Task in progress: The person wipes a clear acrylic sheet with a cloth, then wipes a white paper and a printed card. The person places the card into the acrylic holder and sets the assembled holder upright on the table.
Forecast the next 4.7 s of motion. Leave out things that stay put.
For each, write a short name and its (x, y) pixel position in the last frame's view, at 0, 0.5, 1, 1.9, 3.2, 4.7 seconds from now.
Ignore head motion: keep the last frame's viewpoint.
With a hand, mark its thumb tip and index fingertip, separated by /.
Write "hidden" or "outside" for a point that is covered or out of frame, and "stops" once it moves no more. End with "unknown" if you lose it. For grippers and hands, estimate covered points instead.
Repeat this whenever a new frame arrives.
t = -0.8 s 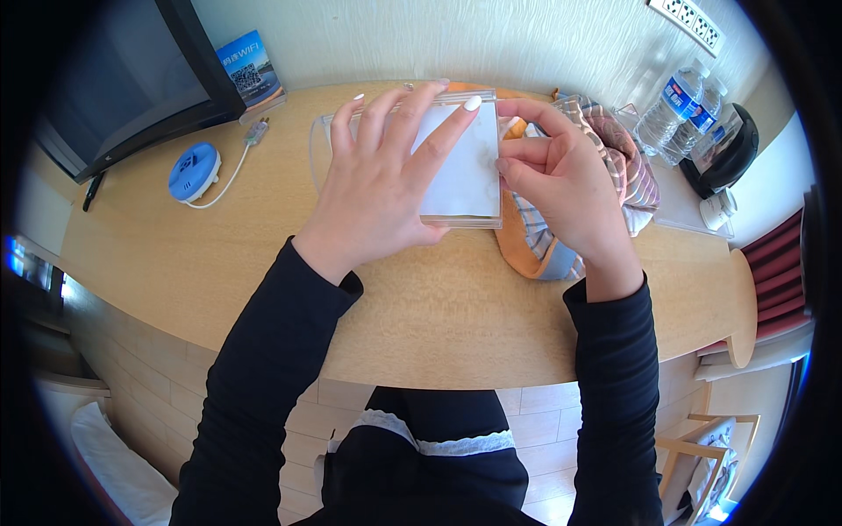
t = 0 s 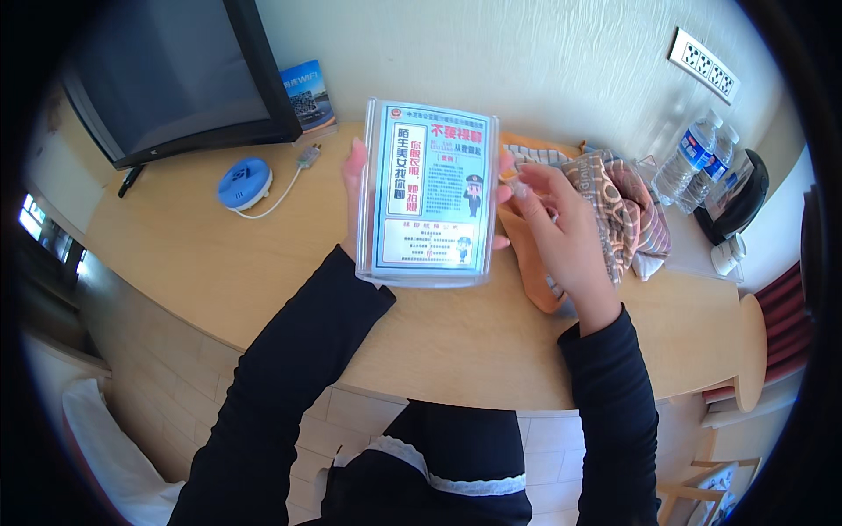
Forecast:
clear acrylic sign holder with printed card: (429, 193) (445, 202) (472, 229) (417, 172) (455, 160) (452, 174)
orange and brown patterned cloth: (599, 210) (574, 201) (604, 217) (586, 212) stops
left hand: (345, 135)/(481, 141) (364, 146)/(495, 151) (404, 169)/(496, 177) (338, 118)/(433, 114) (391, 126)/(440, 133) (424, 151)/(432, 148)
right hand: (521, 199)/(523, 175) (575, 193)/(578, 168) (535, 196)/(533, 174) (485, 208)/(448, 216) (500, 198)/(477, 199) (485, 224)/(477, 224)

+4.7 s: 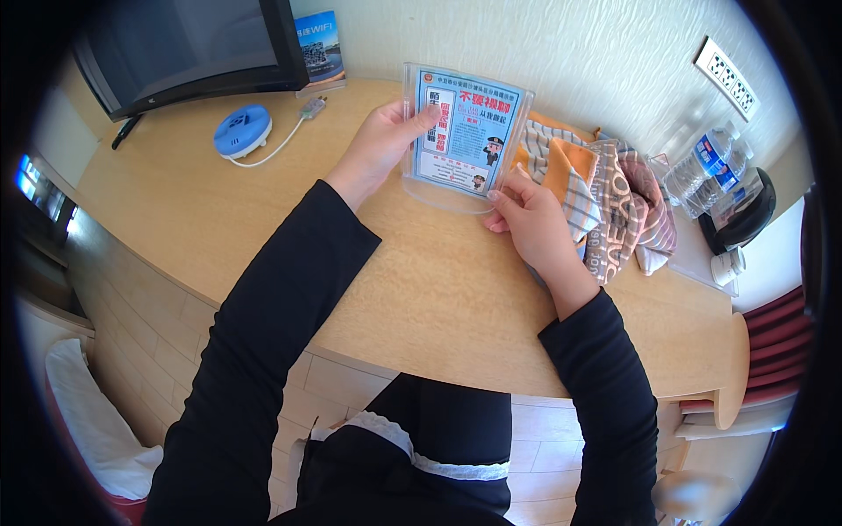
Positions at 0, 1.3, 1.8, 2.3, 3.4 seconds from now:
clear acrylic sign holder with printed card: (463, 137) (467, 143) (438, 92) (391, 57) (394, 47)
left hand: (436, 110)/(445, 109) (485, 230)/(466, 234) (433, 165)/(421, 148) (424, 120)/(401, 107) (370, 81)/(445, 83)
right hand: (492, 194)/(483, 193) (494, 208)/(496, 161) (495, 204)/(509, 159) (494, 204)/(506, 162) (517, 161)/(507, 141)

